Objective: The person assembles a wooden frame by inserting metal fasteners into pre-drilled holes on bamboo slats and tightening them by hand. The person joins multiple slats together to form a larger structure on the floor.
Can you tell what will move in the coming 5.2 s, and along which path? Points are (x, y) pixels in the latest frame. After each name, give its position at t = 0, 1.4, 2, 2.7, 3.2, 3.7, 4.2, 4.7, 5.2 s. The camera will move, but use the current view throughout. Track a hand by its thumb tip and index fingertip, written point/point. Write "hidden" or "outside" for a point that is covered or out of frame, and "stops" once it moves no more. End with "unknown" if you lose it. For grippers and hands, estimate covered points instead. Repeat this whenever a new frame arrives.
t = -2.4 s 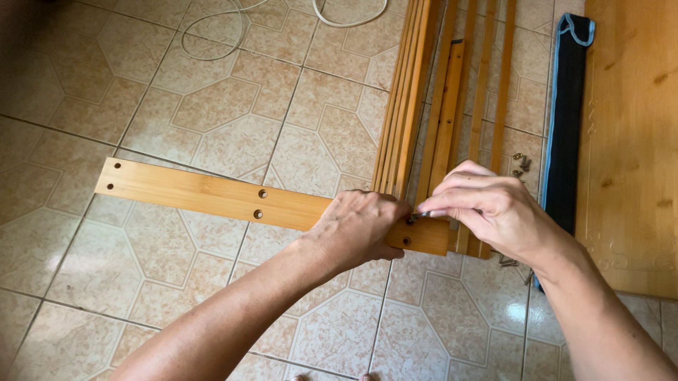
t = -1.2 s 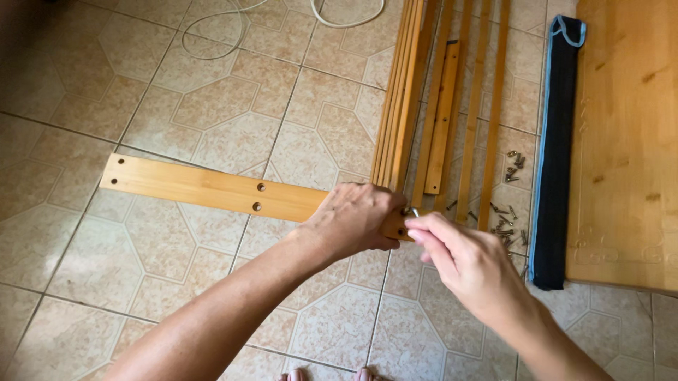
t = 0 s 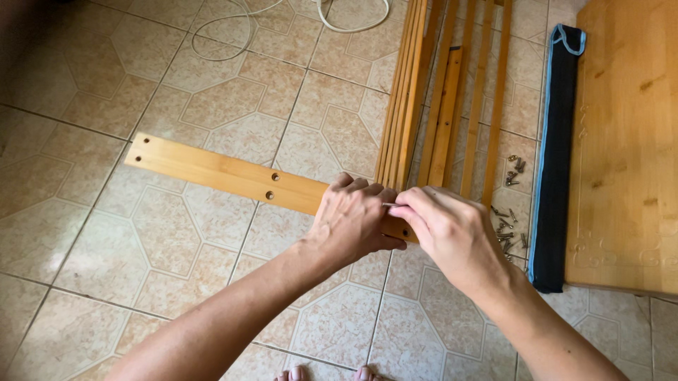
bamboo plank with drilled holes: (284, 190) (285, 200) (287, 206) (278, 173) (278, 180) (283, 181) (286, 180) (279, 177) (278, 169)
metal hex key: (392, 205) (417, 224) (422, 224) (432, 226) (403, 218) (387, 197) (387, 196) (390, 199) (385, 196)
left hand: (400, 248)/(390, 206) (398, 245)/(377, 212) (413, 242)/(391, 185) (394, 229)/(392, 200) (399, 227)/(396, 196) (390, 231)/(381, 202) (397, 247)/(373, 196) (402, 238)/(385, 184) (394, 230)/(384, 197)
right hand: (397, 212)/(403, 206) (434, 250)/(413, 232) (428, 235)/(416, 232) (437, 240)/(421, 222) (408, 220)/(406, 207) (394, 201)/(400, 196) (394, 201)/(401, 199) (407, 201)/(409, 198) (394, 199)/(398, 195)

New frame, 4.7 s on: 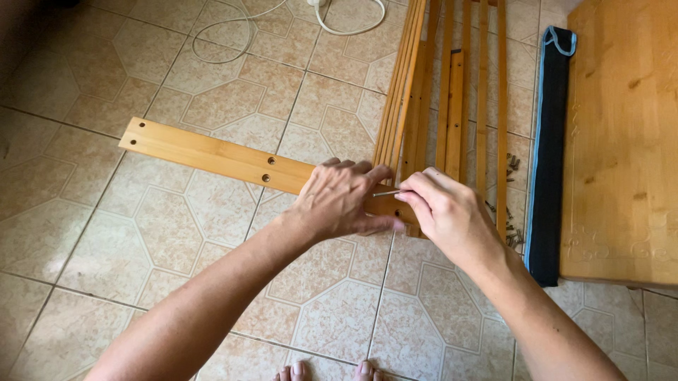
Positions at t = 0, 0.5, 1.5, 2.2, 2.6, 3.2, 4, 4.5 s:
bamboo plank with drilled holes: (278, 173) (276, 164) (280, 170) (275, 165) (275, 164) (281, 168) (282, 157) (285, 175)
metal hex key: (387, 194) (382, 190) (385, 181) (392, 172) (390, 171) (400, 179) (399, 171) (399, 171)
left hand: (398, 231)/(381, 179) (391, 223)/(381, 192) (394, 228)/(392, 180) (394, 227)/(396, 186) (389, 223)/(388, 185) (396, 225)/(390, 183) (397, 230)/(407, 185) (392, 227)/(404, 177)
right hand: (403, 195)/(405, 193) (390, 192)/(394, 188) (401, 186)/(401, 183) (426, 160)/(407, 143) (408, 169)/(378, 159) (416, 154)/(368, 158) (379, 236)/(382, 218) (372, 224)/(377, 210)

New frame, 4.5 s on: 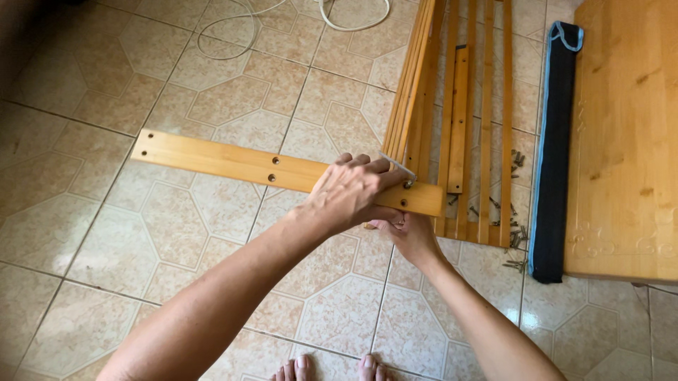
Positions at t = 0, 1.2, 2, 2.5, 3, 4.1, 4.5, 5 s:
metal hex key: (399, 166) (401, 169) (428, 172) (419, 184) (419, 196) (394, 202) (384, 200) (384, 200)
left hand: (394, 225)/(406, 175) (401, 225)/(399, 180) (397, 221)/(405, 185) (396, 217)/(405, 179) (392, 218)/(407, 177) (400, 221)/(397, 176) (393, 217)/(397, 179) (368, 232)/(357, 212)
right hand: (375, 222)/(379, 209) (415, 160)/(416, 153) (438, 156)/(426, 151) (423, 186)/(434, 185) (420, 209)/(413, 183) (405, 199)/(410, 189) (411, 212)/(409, 181) (402, 217)/(400, 179)

